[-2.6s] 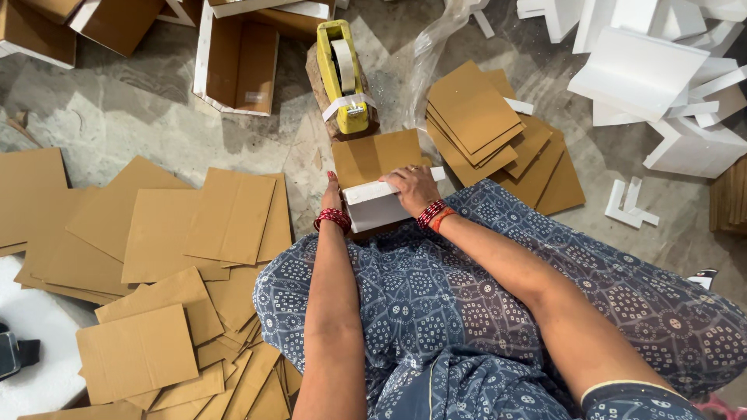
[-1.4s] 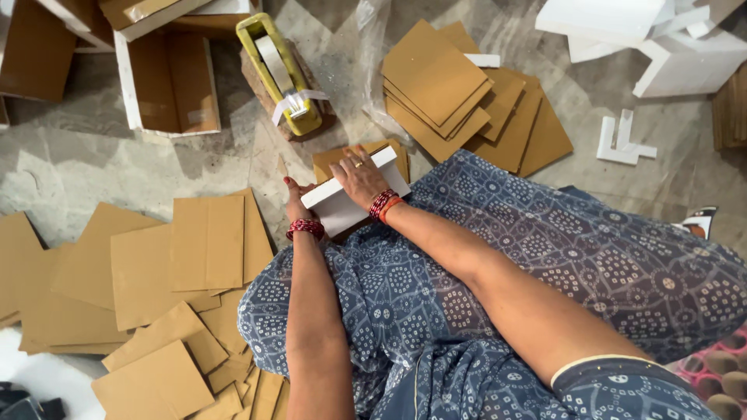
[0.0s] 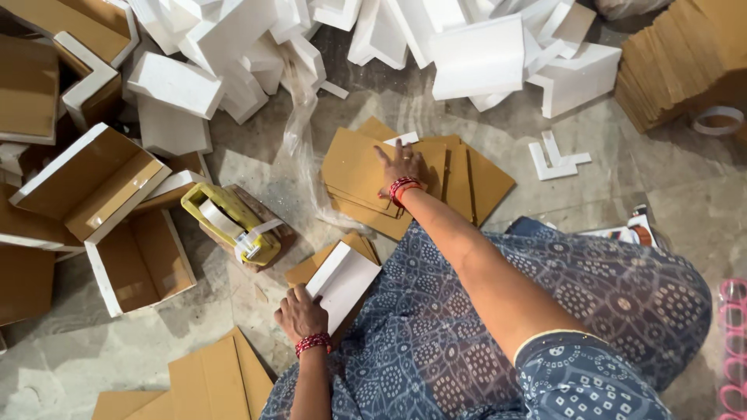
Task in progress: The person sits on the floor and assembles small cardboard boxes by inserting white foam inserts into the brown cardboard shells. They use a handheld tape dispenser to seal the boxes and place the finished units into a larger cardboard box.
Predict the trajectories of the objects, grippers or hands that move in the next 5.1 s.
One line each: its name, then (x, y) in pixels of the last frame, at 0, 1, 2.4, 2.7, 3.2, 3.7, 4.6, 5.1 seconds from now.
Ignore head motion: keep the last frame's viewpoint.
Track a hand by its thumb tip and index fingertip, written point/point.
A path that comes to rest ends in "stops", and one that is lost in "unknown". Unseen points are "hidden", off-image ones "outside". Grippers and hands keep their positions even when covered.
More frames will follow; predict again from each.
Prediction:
white L-shaped foam insert: (342, 281) (336, 281) (337, 275) (325, 269) (331, 263) (327, 280) (329, 274) (297, 292)
large brown cardboard sheet: (317, 262) (309, 266) (307, 267) (306, 268) (315, 271) (313, 278) (314, 271) (292, 285)
small folded brown cardboard sheet: (430, 169) (433, 231) (394, 212) (370, 317) (347, 317) (349, 307) (348, 301) (316, 317)
left hand: (318, 297)/(303, 288) (310, 297)/(297, 289) (315, 296)/(298, 288) (313, 296)/(297, 285) (326, 282)/(309, 279) (321, 306)/(313, 289) (316, 304)/(308, 289) (280, 324)/(271, 312)
right hand: (381, 197)/(377, 146) (404, 208)/(400, 177) (403, 178)/(406, 177) (363, 277)/(366, 277) (341, 288)/(339, 286) (339, 276)/(333, 271) (347, 249)/(330, 251) (331, 271)/(309, 267)

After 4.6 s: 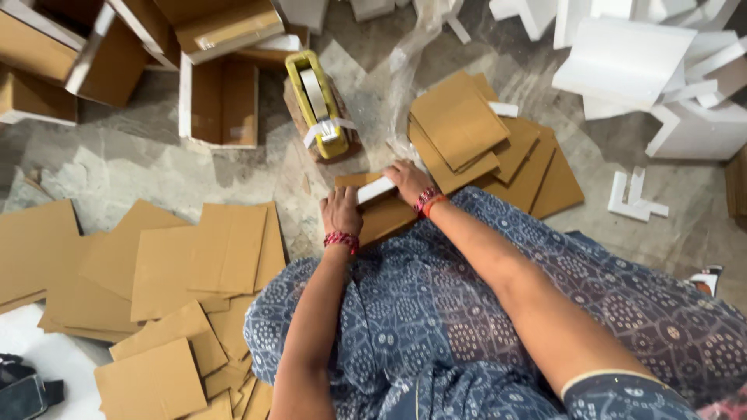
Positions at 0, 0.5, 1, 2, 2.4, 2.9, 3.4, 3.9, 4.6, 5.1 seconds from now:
white L-shaped foam insert: (375, 189) (339, 190) (336, 186) (342, 184) (343, 182) (346, 184) (349, 186) (360, 176) (373, 175) (387, 170)
large brown cardboard sheet: (364, 180) (339, 181) hidden hidden hidden hidden hidden hidden hidden hidden
small folded brown cardboard sheet: (384, 217) (351, 215) (350, 210) (353, 215) (357, 209) (359, 209) (362, 211) (368, 204) (382, 202) (408, 196)
left hand: (353, 207)/(353, 189) (312, 208)/(310, 194) (331, 196)/(333, 179) (337, 195)/(338, 178) (340, 195)/(338, 177) (340, 194)/(341, 178) (349, 195)/(344, 178) (331, 197)/(325, 183) (353, 190)/(346, 174) (352, 195)/(352, 173)
right hand: (400, 177)/(385, 171) (377, 189)/(361, 175) (353, 148)/(350, 144) (366, 197)/(370, 189) (376, 171)/(372, 169) (350, 170)/(356, 168) (372, 166)/(374, 165) (399, 170)/(390, 161) (332, 130)/(340, 131) (363, 204)/(364, 206)

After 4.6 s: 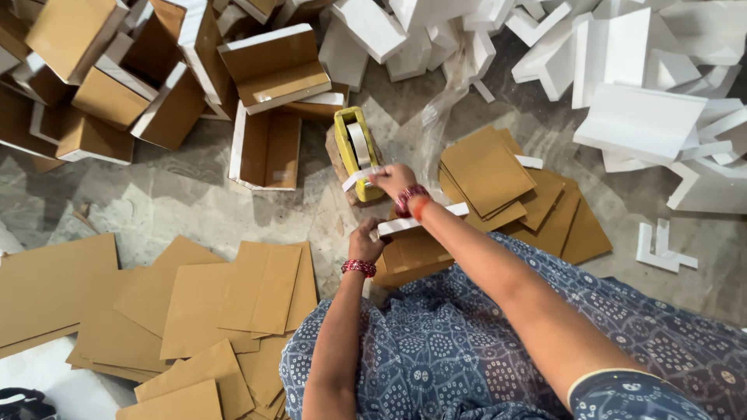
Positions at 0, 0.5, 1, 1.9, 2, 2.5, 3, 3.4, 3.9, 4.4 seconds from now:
white L-shaped foam insert: (409, 223) (422, 219) (423, 220) (437, 223) (438, 224) (417, 233) (389, 198) (381, 232) stops
small folded brown cardboard sheet: (418, 249) (441, 243) (444, 241) (419, 255) (417, 260) (420, 262) (397, 244) (393, 257) stops
left hand: (389, 236)/(383, 221) (388, 241)/(389, 220) (394, 239)/(388, 223) (392, 238)/(382, 224) (392, 241)/(384, 225) (397, 246)/(385, 238) (383, 226)/(360, 214) (373, 242)/(375, 224) (374, 240)/(378, 219) (376, 240)/(383, 222)
right hand: (370, 181)/(376, 182) (396, 250)/(396, 252) (400, 249)/(400, 246) (389, 225)/(397, 222) (392, 227)/(400, 222) (422, 245)/(419, 229) (408, 225)/(420, 210) (413, 237)/(418, 230) (381, 188)/(390, 190) (405, 242)/(406, 237)

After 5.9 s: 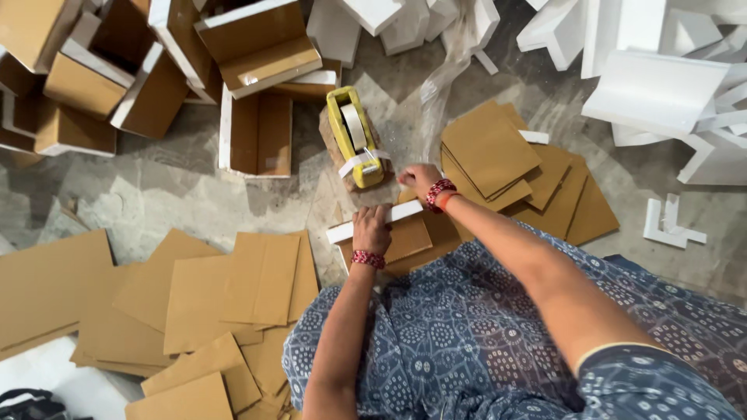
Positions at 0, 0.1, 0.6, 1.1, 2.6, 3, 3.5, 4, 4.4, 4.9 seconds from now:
white L-shaped foam insert: (392, 215) (392, 216) (398, 213) (408, 204) (433, 192) (434, 193) (417, 204) hidden hidden hidden
small folded brown cardboard sheet: (403, 238) (402, 241) (404, 239) (416, 233) (415, 228) (415, 235) (424, 232) hidden hidden hidden
left hand: (387, 224)/(391, 205) (389, 224)/(392, 205) (373, 229)/(364, 212) (394, 220)/(385, 198) (393, 213)/(381, 205) (394, 217)/(383, 197) (406, 223)/(390, 210) (360, 216)/(335, 191) (673, 346)/(651, 214) outside
right hand: (398, 186)/(401, 181) (401, 198)/(399, 186) (422, 207)/(414, 183) (378, 171)/(386, 172) (373, 182)/(378, 184) (388, 196)/(396, 195) (423, 206)/(415, 199) outside outside outside

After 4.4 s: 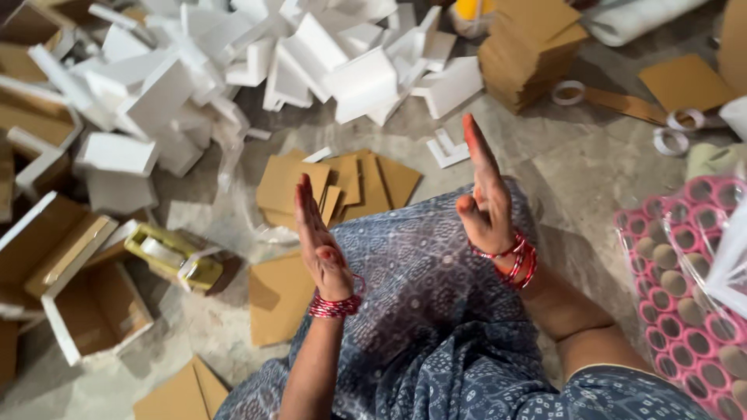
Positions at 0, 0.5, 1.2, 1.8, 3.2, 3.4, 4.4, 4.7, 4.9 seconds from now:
left hand: (323, 251)/(295, 187) (376, 272)/(346, 180) (341, 216)/(327, 199) (295, 293)/(291, 284) (291, 311)/(289, 301) (294, 308)/(290, 301) (303, 310)/(295, 310) (296, 314)/(290, 316) (293, 317)/(285, 328)
right hand: (458, 206)/(470, 126) (539, 222)/(561, 137) (457, 171)/(453, 161) (403, 260)/(401, 257) (412, 279)/(410, 276) (412, 282)/(409, 278) (411, 282)/(408, 278) (413, 279)/(408, 275) (412, 275)/(407, 271)

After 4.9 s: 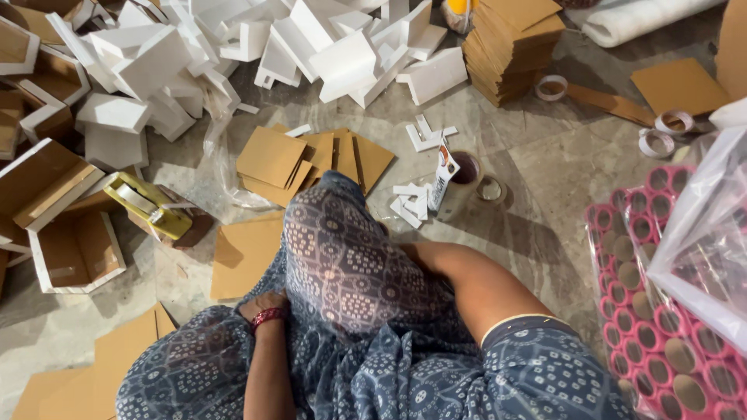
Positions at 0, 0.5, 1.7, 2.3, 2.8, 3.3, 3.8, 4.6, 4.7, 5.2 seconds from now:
white L-shaped foam insert: (344, 65) (344, 65) (360, 89) (261, 136) (239, 144) (239, 182) (210, 254) (211, 266) stops
large brown cardboard sheet: (245, 257) (245, 257) (254, 229) (251, 243) (251, 247) (238, 270) (207, 257) (187, 251) (185, 252) (171, 247)
left hand: (283, 290)/(276, 300) (287, 315)/(287, 321) (297, 308)/(290, 290) (279, 271)/(250, 271) (277, 270)/(272, 279) (262, 299)/(266, 314) (249, 290)/(217, 283) (233, 285)/(222, 273) (232, 285)/(222, 273) (236, 281)/(236, 275)
right hand: (402, 259)/(399, 256) (405, 198)/(400, 195) (395, 89)/(395, 68) (324, 122)/(323, 93) (309, 132)/(308, 105) (307, 163)/(300, 138) (275, 225)/(263, 231) (276, 241)/(269, 247) (276, 240)/(269, 246) (267, 239)/(247, 239)

